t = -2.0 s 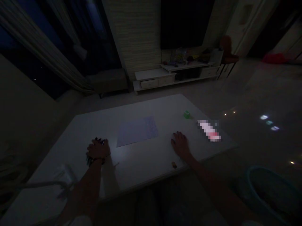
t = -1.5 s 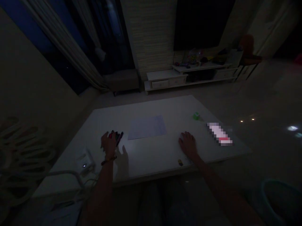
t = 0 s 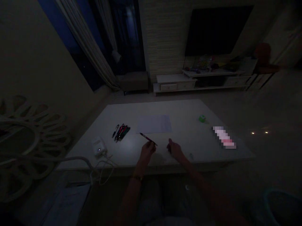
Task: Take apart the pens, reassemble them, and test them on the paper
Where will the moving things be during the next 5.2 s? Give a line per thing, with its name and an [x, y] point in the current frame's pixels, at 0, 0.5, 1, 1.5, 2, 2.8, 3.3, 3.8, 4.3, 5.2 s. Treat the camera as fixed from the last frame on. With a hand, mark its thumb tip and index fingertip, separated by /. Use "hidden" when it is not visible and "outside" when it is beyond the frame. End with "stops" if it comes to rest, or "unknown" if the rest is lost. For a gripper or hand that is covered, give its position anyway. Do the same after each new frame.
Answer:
purple pen with dark grip: [148, 139] [158, 149] [158, 147] stops
left hand: [154, 143]/[155, 145] [158, 151]/[159, 148] [157, 148]/[159, 149] [156, 147]/[157, 147] stops
right hand: [172, 139]/[170, 147] [163, 147]/[166, 154] [162, 142]/[163, 150] [161, 144]/[162, 147] stops

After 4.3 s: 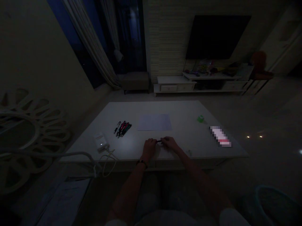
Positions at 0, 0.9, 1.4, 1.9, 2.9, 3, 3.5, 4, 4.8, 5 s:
dark pen barrel: hidden hidden hidden hidden hidden hidden [164, 140] [172, 134] [164, 132] [164, 132]
right hand: [161, 139]/[162, 142] [161, 140]/[162, 142] [162, 139]/[163, 141] [162, 140]/[163, 142] [162, 140]/[163, 142] [162, 141]/[163, 141] [164, 139]/[166, 139] [172, 136]/[172, 135] [165, 139]/[166, 140] [168, 135]/[168, 136]

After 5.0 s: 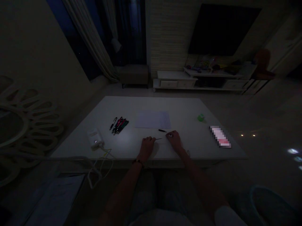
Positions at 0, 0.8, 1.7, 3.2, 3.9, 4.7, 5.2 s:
thin ink refill: [159, 139] [168, 138] [161, 136] [160, 138] [160, 139] [158, 137] [158, 137]
left hand: [153, 143]/[155, 141] [154, 143]/[156, 141] [140, 144]/[140, 139] [150, 140]/[153, 137] [153, 142]/[156, 141] stops
right hand: [167, 135]/[167, 135] [171, 139]/[171, 140] [194, 152]/[196, 144] [165, 140]/[162, 140] [163, 140]/[161, 140] [164, 136]/[163, 135] [163, 137]/[162, 137]

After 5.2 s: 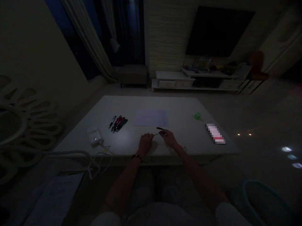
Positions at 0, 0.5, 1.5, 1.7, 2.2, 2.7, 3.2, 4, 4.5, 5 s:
dark pen barrel: [160, 128] [160, 128] [160, 128] [160, 128] [160, 128] [162, 129] [165, 134] hidden hidden hidden
right hand: [161, 134]/[159, 133] [159, 134]/[158, 134] [161, 134]/[159, 135] [161, 135]/[159, 135] [158, 138]/[156, 132] [164, 130]/[164, 130] [168, 135]/[166, 134] [160, 137]/[159, 136] [158, 134]/[159, 138] [159, 134]/[160, 140]

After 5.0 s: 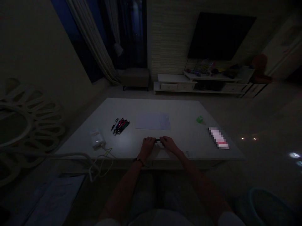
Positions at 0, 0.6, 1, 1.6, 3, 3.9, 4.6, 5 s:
purple pen with dark grip: [157, 140] [158, 140] [158, 141] [157, 142] [169, 109] [165, 111] stops
left hand: [156, 143]/[156, 142] [156, 143]/[156, 142] [156, 143]/[156, 142] [157, 143]/[156, 143] [154, 124]/[155, 122] stops
right hand: [161, 138]/[162, 144] [160, 138]/[162, 145] [161, 138]/[162, 145] [160, 139]/[162, 146] [173, 108]/[170, 113] [164, 109]/[162, 113] [163, 115]/[162, 116] [162, 115]/[162, 116]

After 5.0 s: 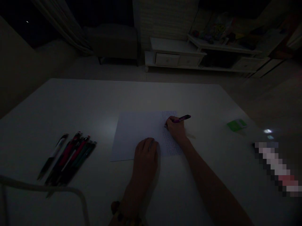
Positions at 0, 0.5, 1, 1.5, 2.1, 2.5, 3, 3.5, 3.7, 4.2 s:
purple pen with dark grip: [179, 120] [183, 121] [207, 127] [213, 125] [217, 134] stops
bunch of colored pens: [72, 159] [72, 159] [72, 159] [72, 159] [72, 159] [72, 159] [73, 159] [73, 157] [70, 160] [65, 163]
left hand: [156, 149]/[160, 144] [156, 149]/[159, 144] [153, 150]/[156, 144] [40, 215]/[51, 202] [46, 176]/[55, 171] [48, 173]/[52, 170] [58, 178]/[60, 171] [60, 176]/[59, 172] [65, 180]/[65, 178] [72, 184]/[74, 184]
right hand: [168, 121]/[168, 124] [170, 119]/[168, 121] [201, 131]/[204, 119] [210, 129]/[210, 121] [226, 153]/[228, 143] [228, 156]/[228, 147] [229, 156]/[226, 148] [229, 156]/[225, 149] [229, 156]/[225, 149] [233, 157]/[229, 149]

